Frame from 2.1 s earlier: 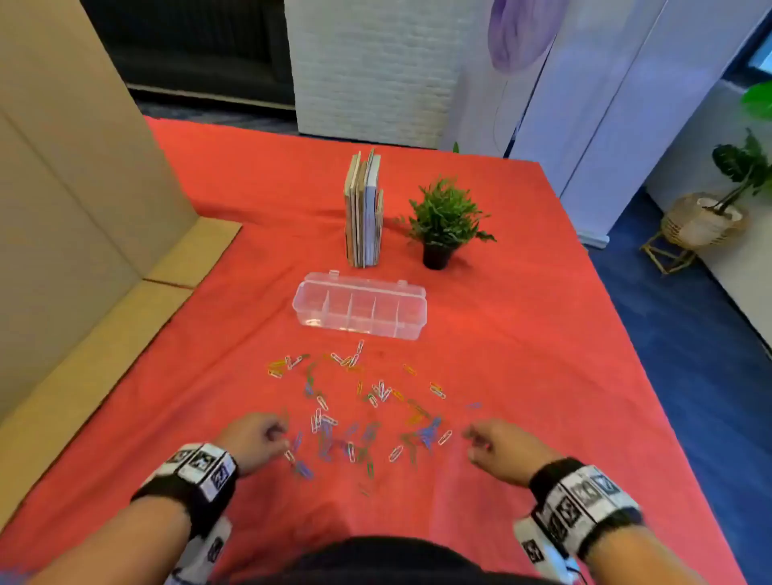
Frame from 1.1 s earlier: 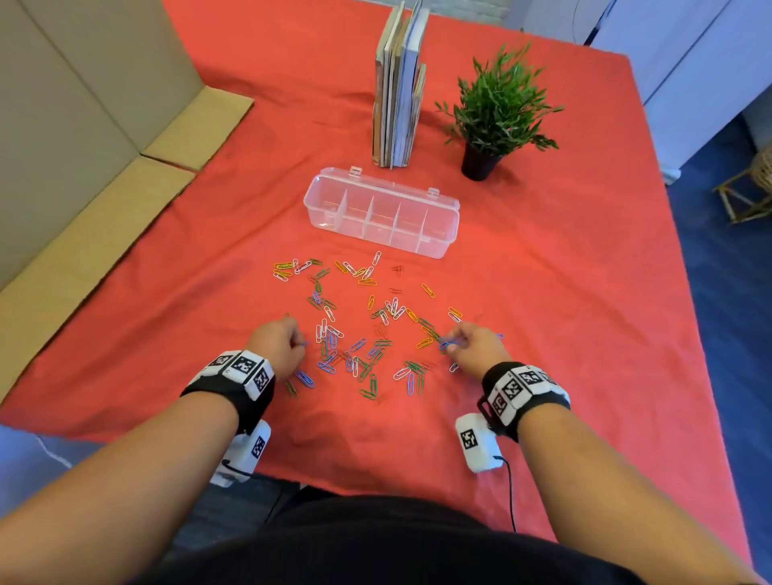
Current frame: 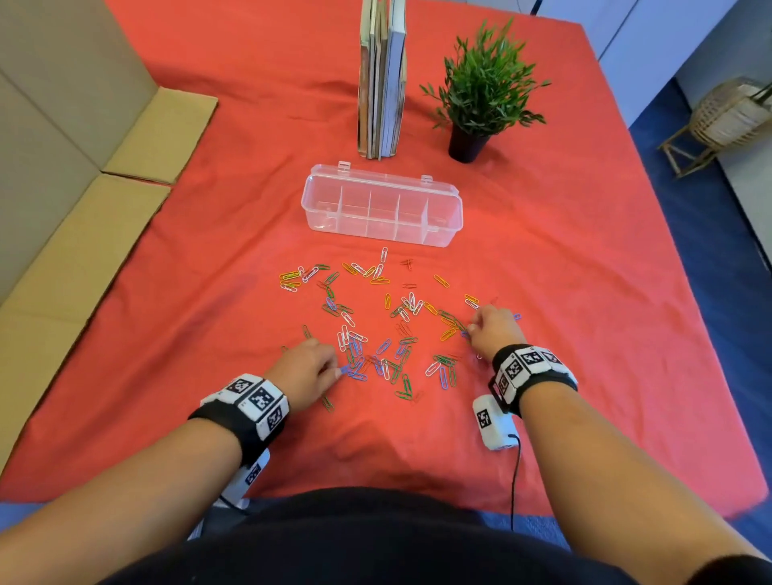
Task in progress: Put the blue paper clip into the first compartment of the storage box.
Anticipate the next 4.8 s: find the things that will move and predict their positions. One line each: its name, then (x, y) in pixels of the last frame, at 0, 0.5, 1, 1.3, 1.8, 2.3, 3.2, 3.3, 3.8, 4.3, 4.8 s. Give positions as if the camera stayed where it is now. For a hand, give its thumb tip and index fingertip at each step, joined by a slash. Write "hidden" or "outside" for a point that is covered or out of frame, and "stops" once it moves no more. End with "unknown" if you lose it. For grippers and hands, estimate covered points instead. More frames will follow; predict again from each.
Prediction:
bunch of blue paper clips: (467, 334) (426, 340) (383, 346) (392, 343) (408, 338) (425, 333) (397, 342) (401, 340) (423, 328) hidden hidden
bunch of blue paper clips: (355, 356) (355, 356) (355, 356) (355, 356) (355, 356) (355, 356) (355, 356) (355, 356) (356, 364) (338, 326) (336, 329)
left hand: (340, 371)/(333, 374) (327, 343)/(343, 336) (315, 322)/(316, 334) (306, 346)/(303, 346) (312, 343)/(312, 333) (331, 309)/(331, 304) (309, 323)/(334, 315) (312, 322)/(334, 318) (357, 343)/(347, 339) (338, 334)/(350, 328) (356, 345)/(357, 351)
right hand: (469, 328)/(475, 323) (457, 318)/(448, 308) (389, 350)/(382, 343) (377, 331)/(376, 323) (361, 317)/(360, 309) (408, 318)/(406, 320) (402, 340)/(404, 333) (401, 339)/(407, 334) (414, 325)/(415, 320) (384, 349)/(380, 354) (390, 333)/(393, 342)

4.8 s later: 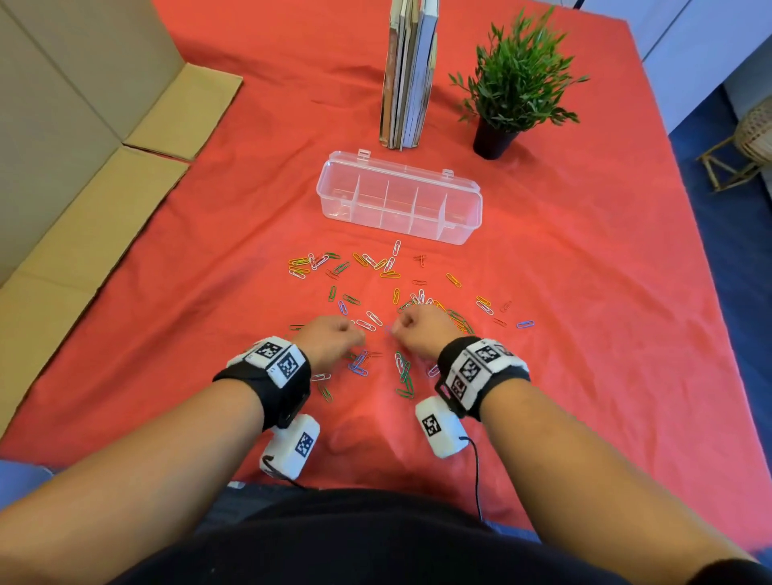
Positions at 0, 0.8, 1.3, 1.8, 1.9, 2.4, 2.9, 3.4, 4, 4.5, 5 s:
bunch of blue paper clips: hidden hidden hidden hidden hidden hidden hidden hidden hidden (516, 307) (436, 270)
bunch of blue paper clips: (341, 320) (337, 326) (312, 322) hidden hidden hidden hidden hidden hidden hidden (320, 263)
left hand: (360, 338)/(360, 344) (339, 325)/(326, 329) (322, 299)/(327, 308) (334, 296)/(336, 303) (346, 300)/(335, 310) (342, 313)/(341, 312) (341, 319)/(338, 314) (364, 328)/(377, 328) (454, 382)/(452, 375) (436, 322)/(431, 332) (336, 249)/(342, 246)
right hand: (396, 328)/(398, 339) (397, 321)/(395, 327) (374, 313)/(371, 315) (360, 340)/(356, 329) (368, 344)/(364, 331) (371, 348)/(364, 337) (441, 323)/(439, 320) (528, 319)/(534, 329) (538, 331)/(551, 325) (508, 295)/(505, 298) (436, 259)/(425, 249)

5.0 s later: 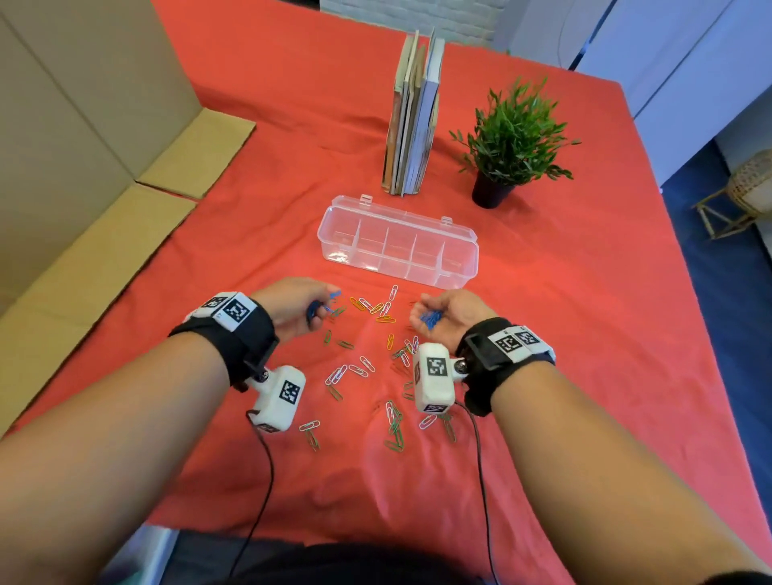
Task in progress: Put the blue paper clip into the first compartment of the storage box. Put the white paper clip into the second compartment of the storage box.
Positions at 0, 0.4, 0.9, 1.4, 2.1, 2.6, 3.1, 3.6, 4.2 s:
bunch of blue paper clips: (431, 320) (401, 311) (394, 286) (370, 269) (339, 248) stops
bunch of blue paper clips: (316, 309) (323, 289) (330, 267) (337, 247) stops
bunch of white paper clips: (408, 350) (408, 350) (408, 350) (408, 350) (408, 350) (408, 350) (408, 350) (408, 350) (438, 351)
left hand: (333, 295)/(339, 293) (340, 223)/(341, 223) (344, 224)/(346, 207) (298, 223)/(312, 220) (337, 256)/(331, 230) (334, 252)/(326, 226) (318, 247)/(318, 221) (341, 364)/(343, 359) (329, 353)/(342, 349)
right hand: (431, 309)/(421, 299) (405, 308)/(392, 290) (389, 279)/(379, 266) (359, 220)/(352, 209) (362, 278)/(357, 267) (367, 255)/(362, 256) (398, 246)/(383, 247) (431, 348)/(425, 340) (444, 351)/(433, 344)

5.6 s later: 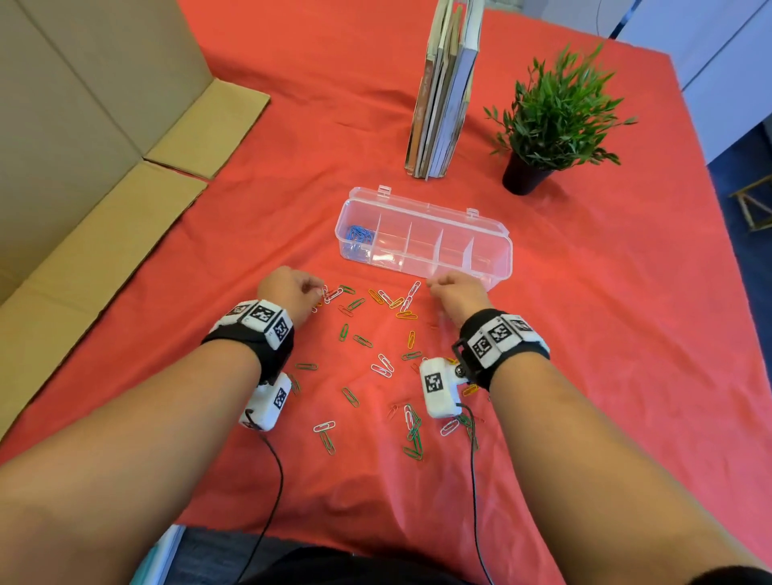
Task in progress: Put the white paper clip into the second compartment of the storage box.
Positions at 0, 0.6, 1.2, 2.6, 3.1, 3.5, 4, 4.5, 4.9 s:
bunch of white paper clips: (323, 294) (330, 299) (336, 304) (334, 314) (353, 333) (369, 350) (390, 372) (396, 359) hidden
left hand: (320, 290)/(322, 286) (328, 336)/(323, 330) (323, 308)/(334, 307) (329, 319)/(331, 313) (339, 317)/(334, 313) (349, 312)/(356, 308) (394, 364)/(396, 355) (392, 358)/(396, 357) (457, 323)/(451, 346)
right hand: (433, 289)/(425, 287) (413, 322)/(415, 315) (410, 314)/(412, 315) (392, 299)/(385, 300) (390, 299)/(391, 302) (451, 330)/(448, 335) (437, 366)/(436, 358) (524, 342)/(522, 346) (523, 360)/(519, 363)

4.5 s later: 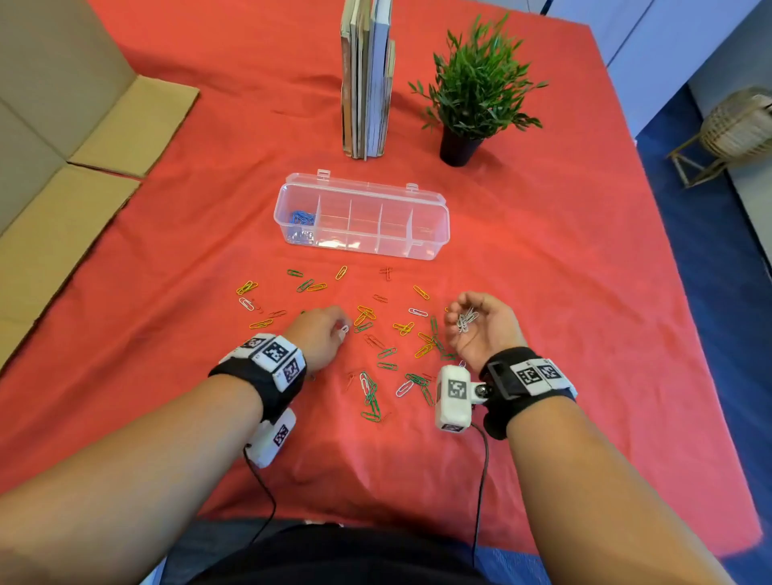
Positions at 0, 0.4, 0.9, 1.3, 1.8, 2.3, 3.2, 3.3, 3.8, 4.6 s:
bunch of white paper clips: (466, 320) (470, 318) (475, 317) (465, 337) (453, 363) hidden hidden hidden (376, 295) (357, 271)
bunch of white paper clips: (344, 329) hidden hidden hidden hidden hidden hidden hidden (286, 396) hidden
left hand: (342, 330)/(347, 329) (397, 288)/(394, 310) (407, 312)/(411, 312) (398, 319)/(405, 325) (413, 373)/(394, 380) (364, 344)/(367, 348) (296, 317)/(307, 315) (302, 335)/(304, 342) (280, 401)/(278, 405) (235, 283)/(228, 297)
right hand: (462, 297)/(459, 302) (467, 317)/(464, 321) (468, 311)/(464, 315) (457, 347)/(463, 360) (453, 352)/(448, 355) (415, 368)/(404, 371) (385, 365)/(381, 361) (380, 356)/(381, 355) (369, 280)/(367, 284) (338, 252)/(325, 253)

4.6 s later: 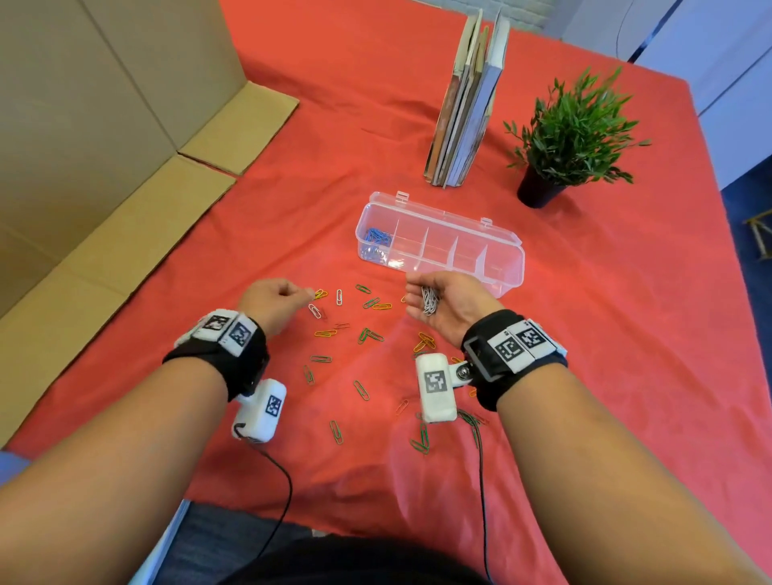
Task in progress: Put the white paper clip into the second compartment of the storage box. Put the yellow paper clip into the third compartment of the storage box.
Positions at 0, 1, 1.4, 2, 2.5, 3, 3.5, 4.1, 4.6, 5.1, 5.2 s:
bunch of white paper clips: (429, 300) (470, 296) (486, 294) (433, 235) (407, 246) stops
bunch of white paper clips: hidden (326, 279) (359, 265) (405, 246) stops
left hand: (314, 291)/(306, 304) (313, 282)/(327, 278) (410, 221)/(416, 233) (353, 236)/(360, 230) (314, 302)/(319, 295) (319, 291)/(324, 286) (321, 301)/(317, 289) (317, 312)/(328, 312) (334, 331)/(327, 332) (417, 306)/(413, 332) (424, 318)/(425, 339)
right hand: (418, 280)/(406, 279) (349, 291)/(350, 296) (478, 277)/(477, 274) (434, 217)/(424, 219) (423, 275)/(406, 273) (406, 304)/(404, 293) (392, 315)/(392, 309) (448, 334)/(448, 333) (427, 345)/(431, 330) (489, 348)/(491, 349) (480, 360)/(476, 364)

